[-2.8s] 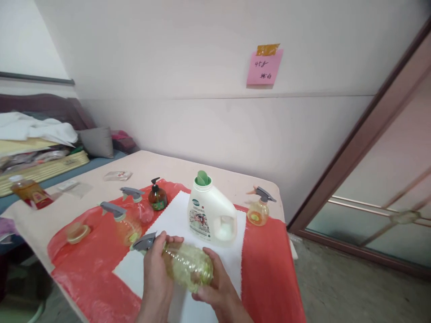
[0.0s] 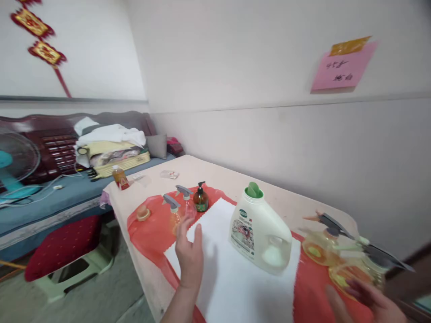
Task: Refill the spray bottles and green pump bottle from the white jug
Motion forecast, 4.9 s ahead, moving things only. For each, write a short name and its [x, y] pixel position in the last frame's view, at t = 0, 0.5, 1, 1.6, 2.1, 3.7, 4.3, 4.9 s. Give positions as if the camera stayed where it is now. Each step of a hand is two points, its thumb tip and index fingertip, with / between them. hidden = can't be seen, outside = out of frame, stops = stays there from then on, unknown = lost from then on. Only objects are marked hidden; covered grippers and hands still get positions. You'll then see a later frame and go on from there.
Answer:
yellow-green ribbed spray bottle: [178, 223] [178, 223] [216, 235] [253, 292] [234, 276] hidden [231, 279] [231, 279]
gray and green trigger spray head: [172, 202] [172, 202] [188, 205] [217, 234] [201, 231] [167, 225] stops
white jug with green spout: [259, 231] [259, 231] [259, 231] [259, 231] [259, 231] [259, 231] [258, 225] [291, 259]
left hand: [198, 225]/[194, 219] [188, 220]/[183, 212] [200, 223]/[199, 215] [227, 241]/[239, 237] [220, 232]/[220, 242] [186, 216]/[185, 223] [182, 216]/[183, 221] [181, 216]/[184, 221]

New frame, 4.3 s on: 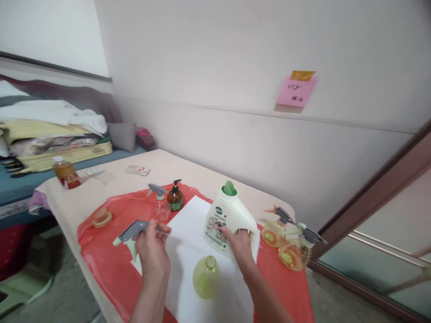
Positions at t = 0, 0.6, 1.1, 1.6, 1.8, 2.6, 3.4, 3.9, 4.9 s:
white jug with green spout: [230, 222] [259, 250] [308, 300] [306, 296] stops

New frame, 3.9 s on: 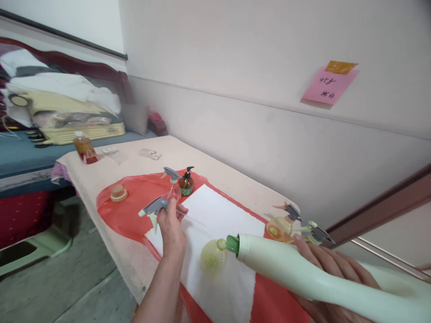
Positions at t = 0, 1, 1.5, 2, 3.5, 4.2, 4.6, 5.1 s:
right hand: [320, 282]/[284, 252] [323, 281]/[290, 249] [322, 282]/[290, 250] [322, 278]/[291, 246] [318, 279]/[288, 248] stops

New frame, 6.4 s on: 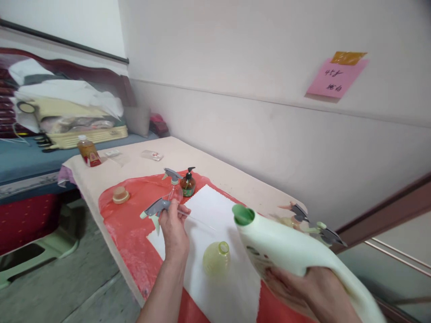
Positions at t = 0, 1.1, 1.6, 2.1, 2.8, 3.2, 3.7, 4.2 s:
yellow-green ribbed spray bottle: [216, 258] [221, 259] [236, 252] [252, 259] [239, 256] [241, 253] [236, 258] [268, 250]
gray and green trigger spray head: [156, 209] [186, 212] [196, 213] [198, 216] [188, 216] [190, 216] [189, 215] [255, 227]
white jug with green spout: [296, 263] [237, 207] stops
left hand: [176, 200]/[179, 204] [208, 215]/[210, 215] [220, 218]/[221, 218] [225, 221]/[228, 225] [217, 217]/[216, 221] [220, 218]/[219, 221] [222, 218]/[222, 223] [266, 261]/[246, 228]
right hand: [274, 250]/[282, 231] [215, 275]/[222, 242] [233, 269]/[243, 240] [245, 271]/[246, 245] [254, 264]/[236, 247] [252, 263]/[238, 245] [246, 273]/[236, 249] [263, 259]/[276, 240]

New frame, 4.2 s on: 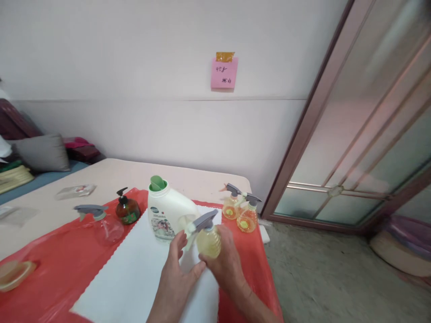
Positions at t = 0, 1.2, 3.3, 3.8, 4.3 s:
yellow-green ribbed spray bottle: [209, 242] hidden [221, 222] stops
gray and green trigger spray head: [203, 223] hidden [224, 205] stops
pink translucent spray bottle: [108, 230] [108, 230] hidden hidden [168, 278]
gray trigger spray head: [91, 211] [91, 211] hidden hidden [135, 250]
left hand: [201, 258]/[184, 233] [141, 240]/[142, 242] unknown

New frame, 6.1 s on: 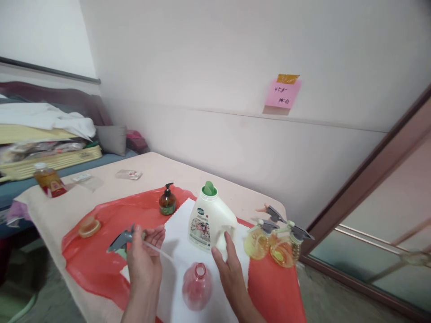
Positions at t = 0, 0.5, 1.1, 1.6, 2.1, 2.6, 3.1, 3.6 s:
white jug with green spout: [211, 220] [219, 227] [306, 308] [302, 302] [299, 300] [298, 299] [296, 296] [295, 295]
right hand: [216, 248]/[226, 232] [204, 235]/[214, 223] [289, 318]/[285, 272] [292, 301]/[272, 270] [297, 302]/[269, 270] [298, 299]/[268, 266] [298, 298]/[268, 264] [296, 296]/[263, 261]

